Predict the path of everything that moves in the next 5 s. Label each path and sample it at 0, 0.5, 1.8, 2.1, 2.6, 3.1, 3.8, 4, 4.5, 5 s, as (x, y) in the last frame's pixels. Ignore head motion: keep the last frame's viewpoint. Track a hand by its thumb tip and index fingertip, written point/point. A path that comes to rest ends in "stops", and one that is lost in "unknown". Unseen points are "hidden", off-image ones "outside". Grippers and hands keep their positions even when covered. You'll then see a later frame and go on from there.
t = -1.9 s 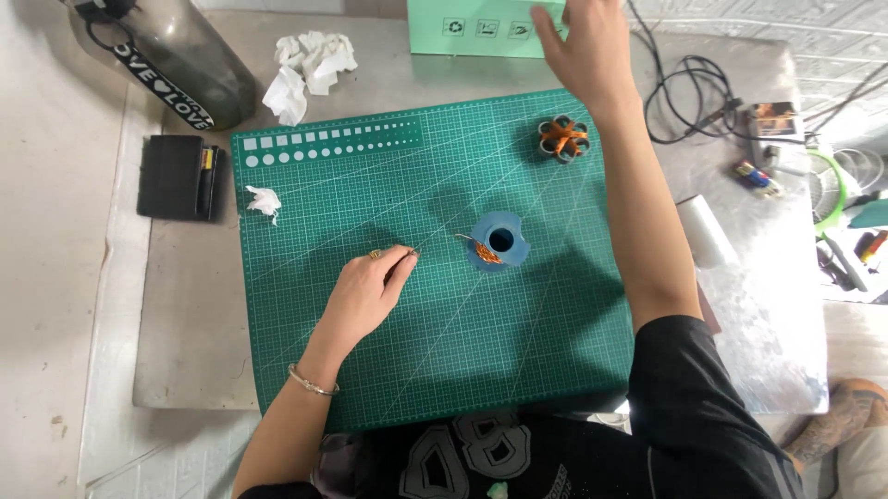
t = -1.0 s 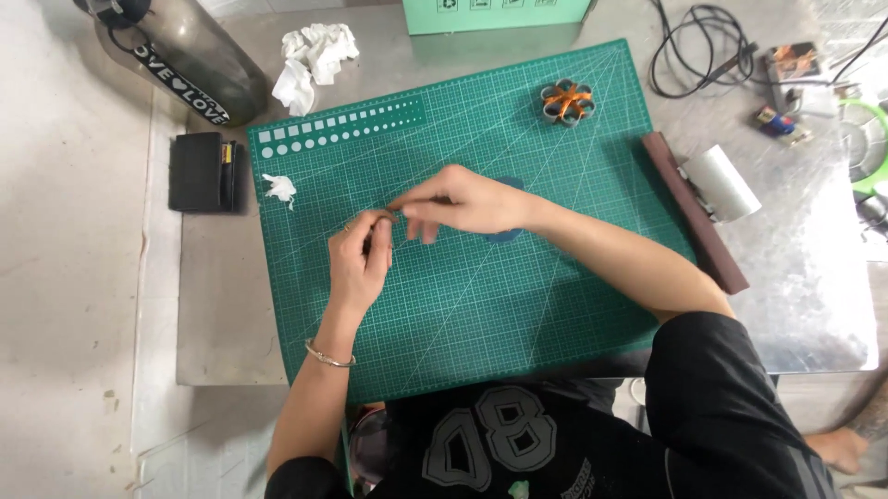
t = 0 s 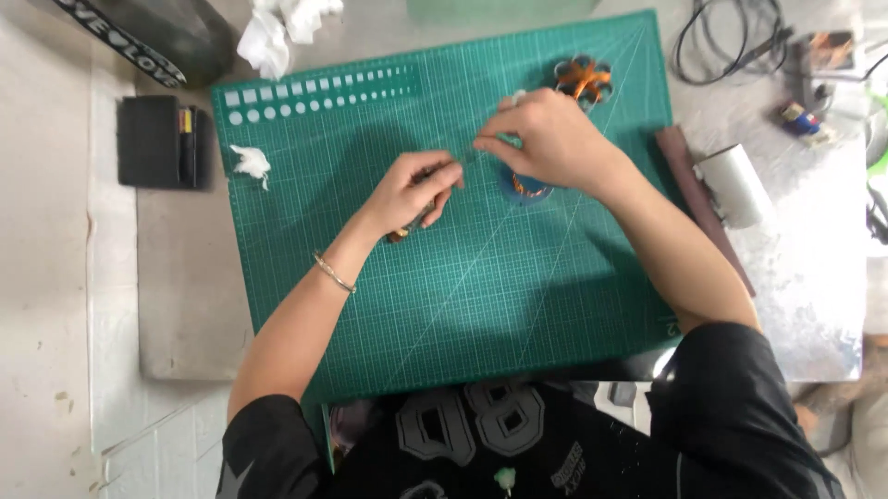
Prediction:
left hand: (461, 172)/(460, 194) (434, 149)/(455, 184) (435, 158)/(455, 180) (436, 158)/(455, 176) (442, 156)/(449, 182) (438, 150)/(451, 178) (439, 151)/(455, 176) stops
right hand: (476, 144)/(483, 143) (457, 154)/(455, 141) (453, 155)/(462, 160) (461, 154)/(460, 157) (460, 156)/(453, 158) (459, 158)/(459, 162) (463, 154)/(458, 156) (460, 148)/(451, 145) (458, 152)/(449, 144) (461, 149)/(460, 153)

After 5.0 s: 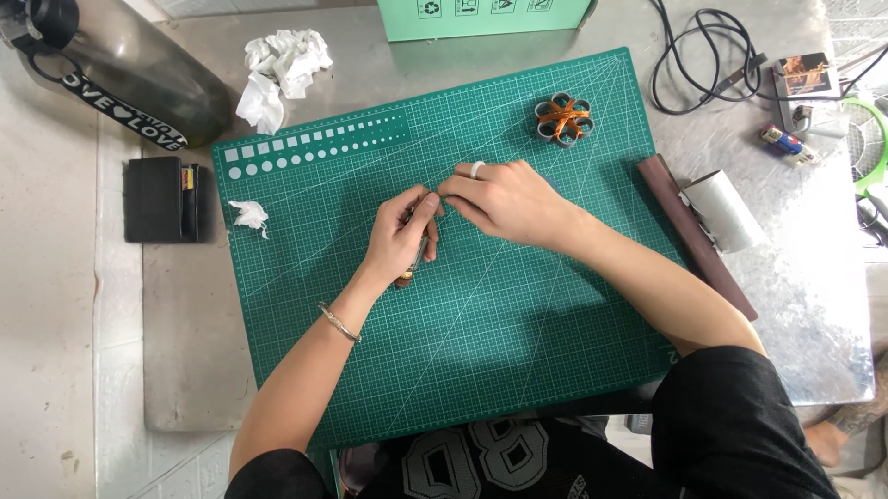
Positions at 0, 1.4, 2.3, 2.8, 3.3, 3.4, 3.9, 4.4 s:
left hand: (434, 197)/(445, 218) (441, 201)/(449, 226) (446, 208)/(452, 201) (428, 195)/(434, 195) (419, 190)/(425, 189) (414, 189)/(421, 186) (412, 187)/(417, 185) (425, 192)/(427, 186)

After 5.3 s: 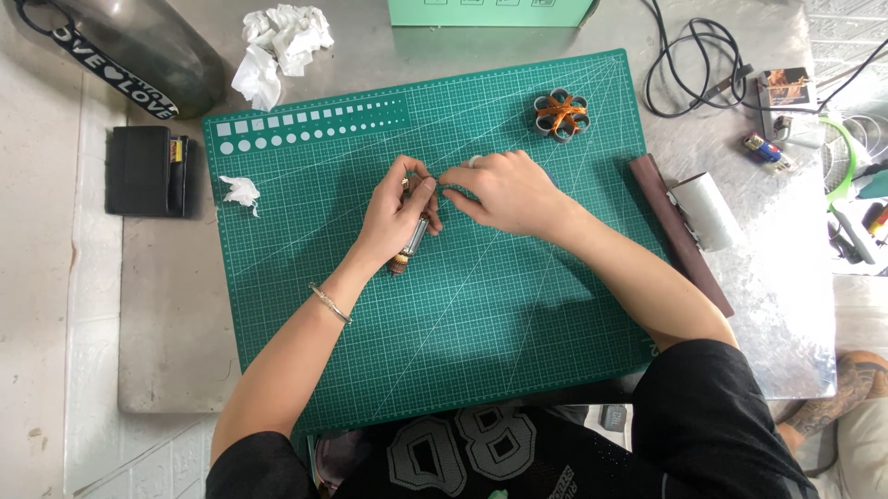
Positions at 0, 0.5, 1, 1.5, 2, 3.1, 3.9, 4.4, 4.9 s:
left hand: (430, 182)/(432, 179) (431, 183)/(432, 182) (430, 184)/(432, 184) (431, 183)/(433, 186) (436, 190)/(440, 194) (440, 197)/(443, 205) (441, 202)/(437, 192) (434, 186)/(437, 185) (425, 181)/(431, 182)

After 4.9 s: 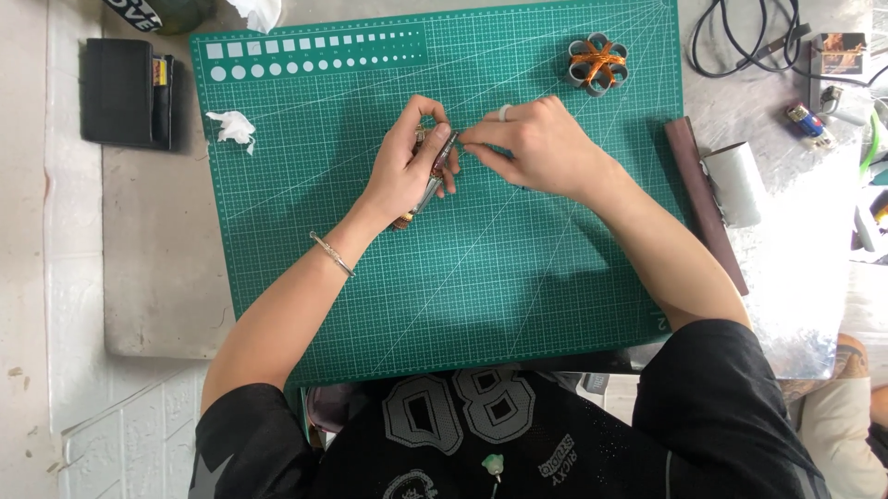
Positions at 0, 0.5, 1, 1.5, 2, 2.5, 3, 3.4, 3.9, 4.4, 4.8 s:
left hand: (445, 125)/(451, 127) (446, 128)/(450, 131) (424, 114)/(429, 115) (429, 123)/(440, 104) (430, 130)/(442, 105) (433, 135)/(443, 109) (430, 133)/(446, 113) (436, 139)/(452, 121) (435, 133)/(457, 124) (428, 131)/(448, 115) (428, 131)/(442, 114)
right hand: (468, 140)/(468, 148) (468, 147)/(466, 153) (470, 137)/(460, 140) (466, 140)/(450, 129) (463, 143)/(442, 129) (467, 133)/(441, 126) (466, 132)/(455, 128) (471, 131)/(469, 135) (465, 141)/(470, 143) (467, 138)/(463, 130) (476, 114)/(463, 79)

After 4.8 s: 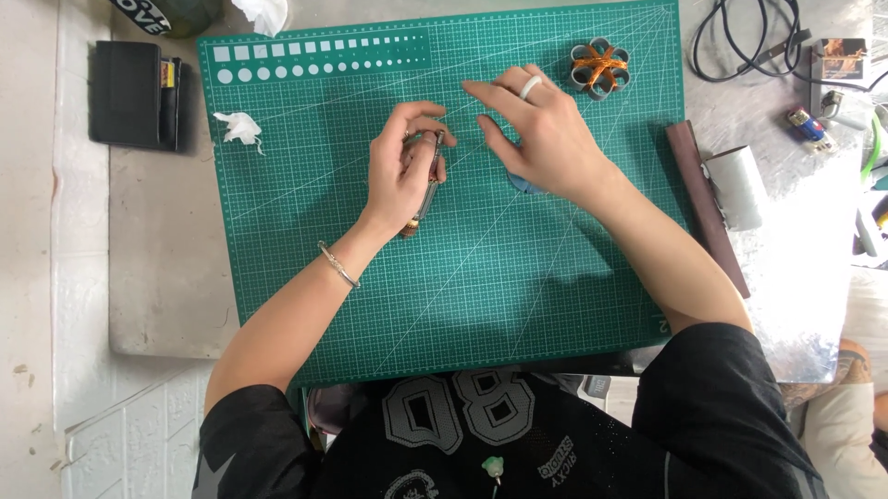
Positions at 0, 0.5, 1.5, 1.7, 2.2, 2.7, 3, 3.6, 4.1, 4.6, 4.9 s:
small metal motor armature with copper windings: (422, 200) (425, 180) (430, 179) (426, 179) (424, 186) (419, 203) (425, 182) stops
left hand: (431, 133)/(445, 116) (441, 142)/(449, 123) (456, 152)/(464, 132) (450, 146)/(458, 128) (451, 145)/(458, 131) (444, 131)/(455, 123) (464, 149)/(466, 144) (458, 134)/(462, 134) stops
right hand: (479, 116)/(466, 82) (465, 138)/(471, 144) (479, 132)/(477, 138) (484, 128)/(490, 141) (478, 131)/(473, 131) (479, 128)/(476, 124) (478, 134)/(470, 134) (482, 131)/(483, 139) stops

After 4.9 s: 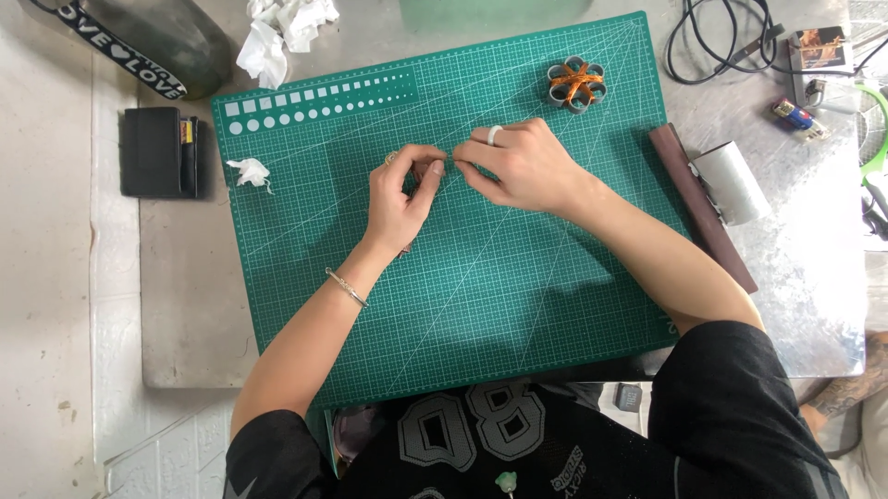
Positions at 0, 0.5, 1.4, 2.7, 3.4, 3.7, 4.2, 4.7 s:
left hand: (439, 161)/(446, 157) (442, 161)/(451, 158) (448, 170)/(449, 171) (452, 171)/(454, 171) (454, 173)/(456, 172) (455, 175)/(455, 174) (451, 174)/(453, 173) (452, 176)/(451, 180)

